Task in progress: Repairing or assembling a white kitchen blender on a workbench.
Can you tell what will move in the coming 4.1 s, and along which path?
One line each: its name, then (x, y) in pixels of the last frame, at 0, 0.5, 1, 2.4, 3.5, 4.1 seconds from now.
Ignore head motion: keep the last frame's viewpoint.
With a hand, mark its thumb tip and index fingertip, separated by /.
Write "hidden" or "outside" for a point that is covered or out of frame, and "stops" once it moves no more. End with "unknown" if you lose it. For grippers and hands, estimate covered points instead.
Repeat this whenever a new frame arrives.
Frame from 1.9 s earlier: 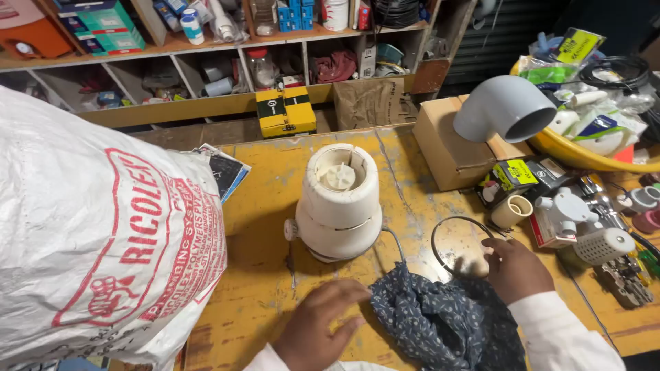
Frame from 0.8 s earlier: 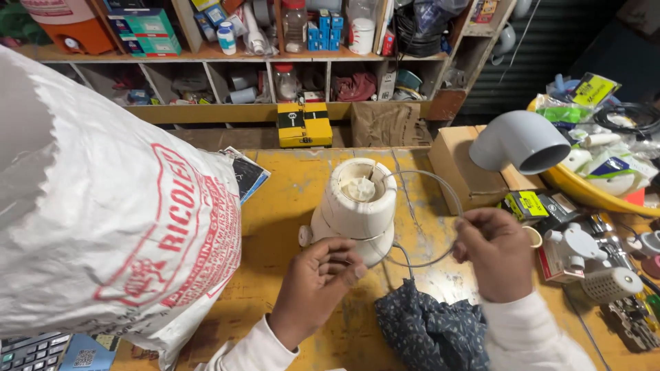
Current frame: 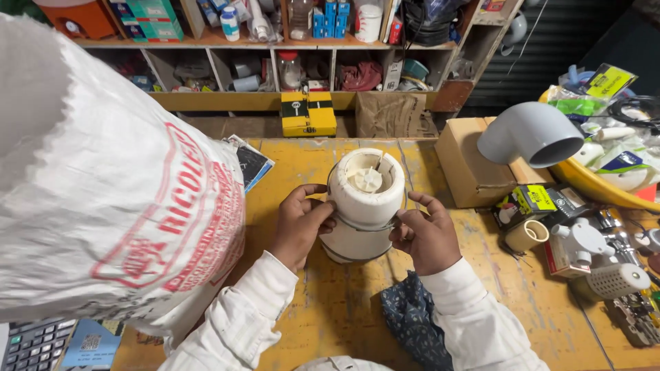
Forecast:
white blender base: (363, 207) (363, 207) (363, 207) (363, 207) (363, 207) (390, 221)
thin grey ring: (365, 199) (368, 198) (365, 202) (364, 203) (372, 211) (373, 215)
left hand: (330, 206)/(328, 192) (330, 211)/(327, 209) (329, 211)/(327, 210) (332, 218)/(329, 213) (335, 227)/(334, 216) (419, 210)/(389, 148)
right hand: (406, 212)/(409, 197) (418, 190)/(411, 186) (408, 209)/(408, 205) (409, 212)/(409, 209) (416, 219)/(413, 217) (411, 223)/(408, 219)

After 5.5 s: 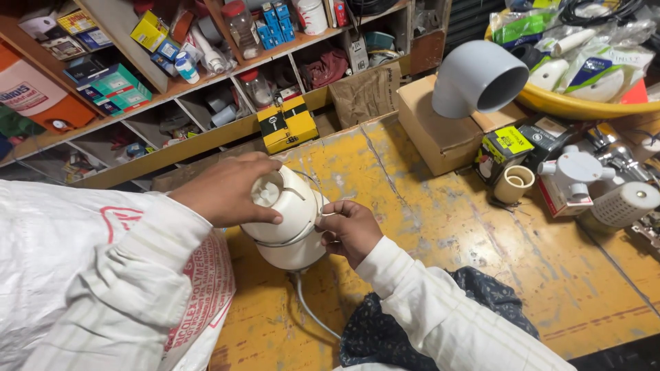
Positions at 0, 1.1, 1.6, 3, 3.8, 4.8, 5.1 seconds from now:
thin grey ring: (283, 210) (282, 215) (279, 219) (386, 238) (375, 252) (271, 196) (273, 203)
left hand: (277, 221)/(278, 166) (242, 240)/(235, 222) (267, 256)/(242, 228) (277, 235)/(281, 169) (278, 235)/(291, 171) (216, 209)/(213, 201) (227, 219)/(228, 208)
right hand: (320, 221)/(324, 212) (323, 219)/(325, 210) (320, 217)/(320, 207) (422, 244)/(416, 239) (405, 249)/(402, 247) (309, 180)/(304, 178) (307, 180)/(304, 175)

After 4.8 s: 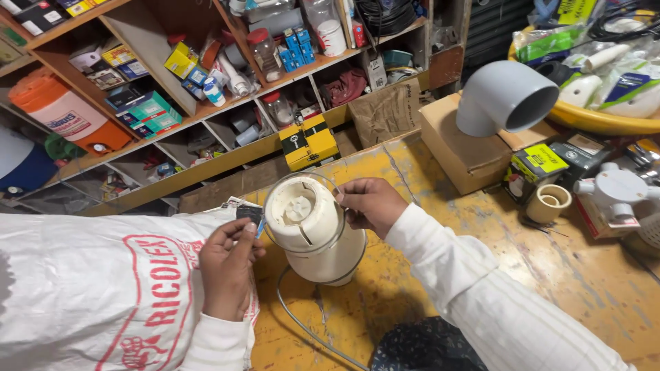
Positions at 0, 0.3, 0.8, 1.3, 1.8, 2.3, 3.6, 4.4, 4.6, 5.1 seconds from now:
thin grey ring: (303, 214) (304, 220) (305, 223) (306, 226) (307, 227) (306, 228) (305, 230) (305, 228) (306, 229) (313, 230)
left hand: (250, 228)/(247, 219) (260, 237)/(261, 226) (269, 248)/(270, 234) (272, 251)/(271, 237) (276, 256)/(275, 243) (274, 259)/(272, 244) (263, 231)/(271, 221) (263, 224)/(269, 217) (263, 226)/(268, 221) (310, 186)/(305, 169)
right hand: (340, 198)/(335, 196) (338, 198)/(334, 192) (342, 201)/(336, 198) (342, 202)/(336, 198) (342, 202)/(338, 198) (342, 200)/(340, 200) (339, 201)/(340, 204) (345, 201)/(343, 203) (344, 201)/(343, 204) (343, 206)/(345, 211)

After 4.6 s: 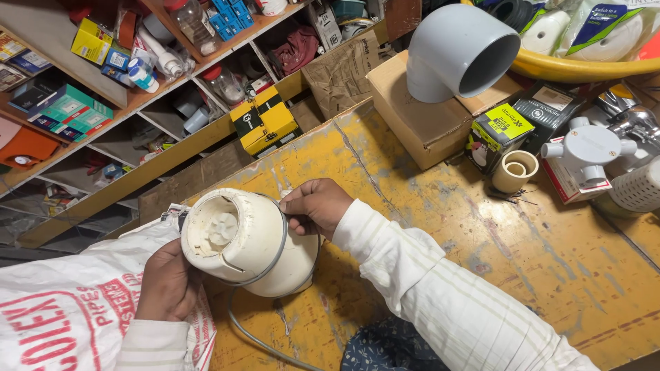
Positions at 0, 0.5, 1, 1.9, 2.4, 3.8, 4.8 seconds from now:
white blender base: (250, 243) (256, 248) (247, 239) (237, 238) (239, 236) stops
thin grey ring: (245, 242) (251, 245) (250, 235) (244, 233) (233, 239) (230, 243) (229, 244)
left hand: (196, 244)/(203, 236) (219, 206)/(213, 182) (197, 222)/(180, 188) (211, 234)/(179, 190) (218, 275)/(173, 233) (247, 283)/(172, 250) (238, 289)/(195, 247)
right hand: (284, 205)/(283, 207) (285, 209)/(287, 215) (285, 242)/(291, 186) (267, 261)/(271, 192) (273, 261)/(276, 211) (265, 267)/(262, 206) (264, 272)/(247, 198)

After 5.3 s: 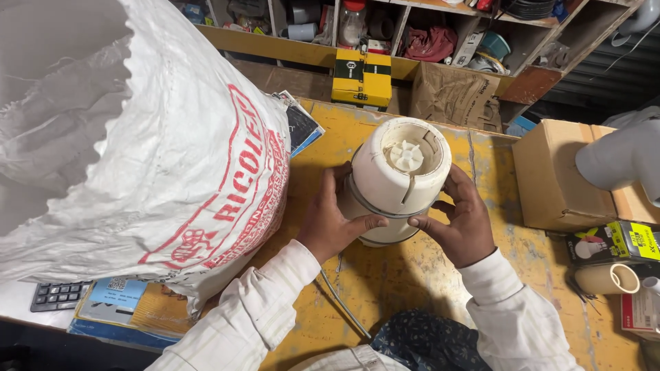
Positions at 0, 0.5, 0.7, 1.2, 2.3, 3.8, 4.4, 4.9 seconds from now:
white blender base: (395, 182) (398, 186) (398, 186) (398, 186) (398, 186) (427, 187) (423, 189) (421, 187)
thin grey ring: (394, 182) (397, 185) (401, 183) (401, 180) (429, 150) (397, 184) stops
left hand: (387, 224)/(350, 167) (392, 225)/(353, 169) (400, 228)/(358, 177) (397, 219)/(361, 170) (397, 131)/(393, 114) (411, 182)/(401, 127) (400, 187)/(387, 123) (398, 191)/(385, 122)
right hand: (409, 223)/(440, 162) (442, 204)/(451, 168) (454, 187)/(457, 173) (454, 181)/(454, 174) (473, 178)/(469, 169) (445, 186)/(440, 182) stops

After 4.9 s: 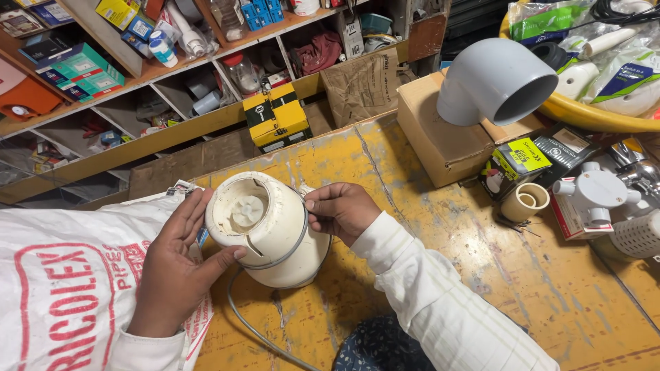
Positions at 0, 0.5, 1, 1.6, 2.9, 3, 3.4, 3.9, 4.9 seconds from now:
white blender base: (267, 231) (269, 230) (274, 227) (277, 225) (263, 229) (261, 230) (256, 227) (258, 223) (253, 222)
left hand: (239, 250)/(203, 190) (240, 249)/(204, 191) (239, 248)/(204, 191) (245, 246)/(211, 188) (258, 267)/(212, 222) (260, 270)/(213, 222) (267, 273)/(209, 227) (265, 273)/(213, 233) (224, 255)/(217, 244)
right hand: (312, 203)/(307, 202) (313, 205)/(309, 203) (314, 202)/(309, 201) (312, 201)/(309, 198) (297, 255)/(296, 189) (296, 256)/(293, 191) (292, 255)/(292, 198) (300, 247)/(312, 213) (310, 229)/(308, 227)

